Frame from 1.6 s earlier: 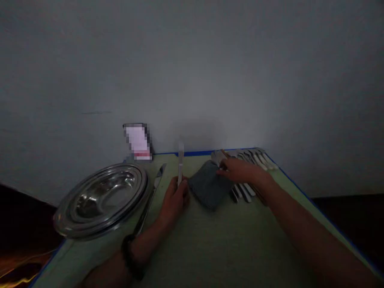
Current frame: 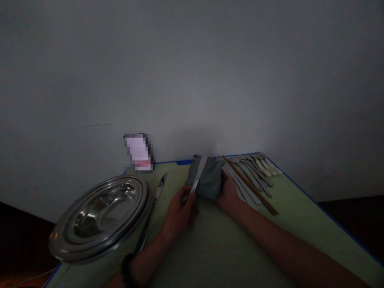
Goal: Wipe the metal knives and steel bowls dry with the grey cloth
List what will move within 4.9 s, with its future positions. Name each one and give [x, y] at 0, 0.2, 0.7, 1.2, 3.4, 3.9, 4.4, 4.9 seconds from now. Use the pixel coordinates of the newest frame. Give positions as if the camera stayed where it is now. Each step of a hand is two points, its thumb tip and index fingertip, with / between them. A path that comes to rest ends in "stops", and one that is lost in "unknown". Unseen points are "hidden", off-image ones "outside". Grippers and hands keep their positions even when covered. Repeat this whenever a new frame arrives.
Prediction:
metal table knife: [196, 182] [199, 178] [198, 193] [197, 189] [201, 192] [199, 176] [195, 173] [201, 187]
grey cloth: [205, 178] [197, 180] [196, 178] [197, 168] hidden [193, 184] [188, 184] [194, 186]
left hand: [197, 191]/[196, 193] [199, 194]/[201, 203] [202, 201]/[204, 201] [198, 201]/[199, 209] [206, 209]/[205, 221] [200, 198]/[198, 219] [201, 198]/[200, 218] [207, 212]/[202, 227]
right hand: [214, 167]/[207, 168] [203, 174]/[198, 176] [203, 170]/[198, 175] [203, 159]/[201, 168] unknown

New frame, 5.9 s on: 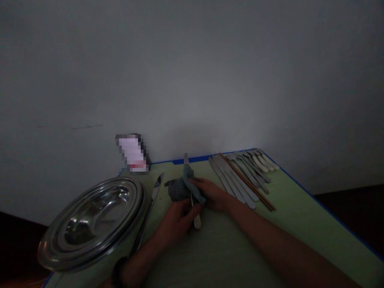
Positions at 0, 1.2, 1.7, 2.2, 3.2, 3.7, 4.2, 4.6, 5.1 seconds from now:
metal table knife: [191, 194] [187, 200] [192, 198] [191, 196] [188, 205] [190, 203] [189, 208] stops
grey cloth: [185, 186] [185, 183] [191, 179] [197, 176] [189, 183] [191, 180] [187, 183] [194, 179] [195, 179]
left hand: [202, 204]/[198, 216] [194, 196]/[195, 207] [196, 198]/[201, 209] [197, 197]/[199, 209] [196, 197]/[197, 213] [198, 197]/[195, 216] [194, 193]/[197, 218] [192, 190]/[196, 213] [194, 193]/[196, 214]

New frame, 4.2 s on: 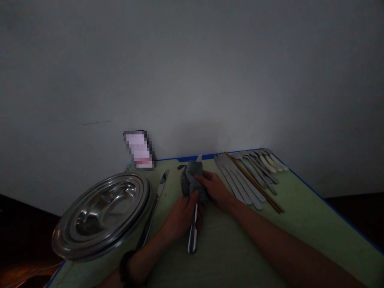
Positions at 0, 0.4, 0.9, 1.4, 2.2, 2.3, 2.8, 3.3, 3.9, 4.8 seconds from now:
metal table knife: [196, 205] [195, 204] [195, 203] [198, 203] [197, 199] [195, 196] [197, 198] [199, 204] [205, 205] [202, 205]
grey cloth: [193, 180] [201, 176] [201, 176] [203, 179] [199, 179] [195, 180] [199, 179] [203, 178] [205, 178] [202, 179]
left hand: [201, 190]/[203, 216] [198, 188]/[202, 210] [201, 190]/[202, 211] [204, 200]/[204, 214] [203, 196]/[202, 214] [201, 194]/[200, 210] [203, 195]/[202, 210] [206, 201]/[205, 218] [209, 208]/[213, 218] [206, 201]/[208, 216]
right hand: [194, 175]/[190, 174] [204, 165]/[201, 166] [209, 162]/[203, 163] [208, 163]/[201, 168] [198, 169]/[193, 171] [194, 173]/[189, 175] [202, 166]/[195, 174] [208, 161]/[200, 166] [209, 161]/[200, 168] [204, 163]/[196, 168]

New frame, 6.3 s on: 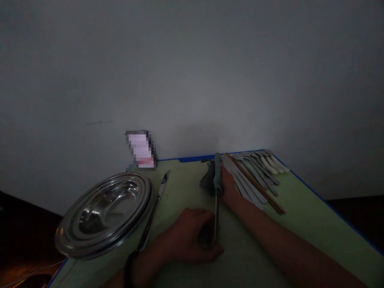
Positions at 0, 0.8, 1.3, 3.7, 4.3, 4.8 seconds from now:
metal table knife: [217, 202] [205, 178] [200, 175] [198, 184] [197, 177] [202, 176]
grey cloth: [212, 176] [202, 179] [197, 177] hidden [195, 174] [202, 172]
left hand: [222, 255]/[212, 238] [212, 203]/[206, 217] [200, 189]/[204, 212] [205, 199]/[203, 206] [197, 193]/[202, 207] [206, 196]/[204, 196]
right hand: [217, 161]/[208, 165] [205, 165]/[199, 169] [195, 178]/[193, 177] unknown

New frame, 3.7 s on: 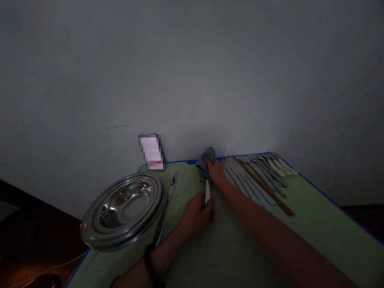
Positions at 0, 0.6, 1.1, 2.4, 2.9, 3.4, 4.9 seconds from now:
metal table knife: [208, 184] [207, 177] [212, 177] [211, 192] [206, 187] [213, 189] [214, 194]
grey cloth: hidden [204, 174] [212, 173] [209, 172] [203, 174] hidden [213, 170]
left hand: [215, 198]/[213, 205] [208, 192]/[213, 206] [216, 195]/[214, 196] [215, 211]/[212, 210] [208, 202]/[209, 200] [215, 207]/[213, 215] [215, 221]/[213, 228]

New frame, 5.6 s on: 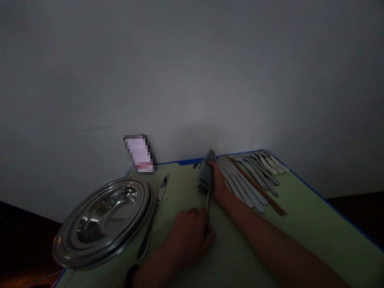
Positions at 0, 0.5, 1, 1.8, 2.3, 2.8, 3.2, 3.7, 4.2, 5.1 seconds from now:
metal table knife: [208, 198] [200, 203] [205, 195] [200, 196] [204, 196] stops
grey cloth: [206, 172] [196, 178] [203, 173] stops
left hand: [209, 226]/[206, 226] [204, 215]/[204, 223] [209, 215]/[204, 223] [203, 200]/[205, 211] [207, 203]/[206, 209] [205, 205]/[206, 214] stops
right hand: [208, 163]/[200, 169] [193, 173]/[192, 174] [206, 163]/[201, 169] [204, 165]/[198, 170] unknown

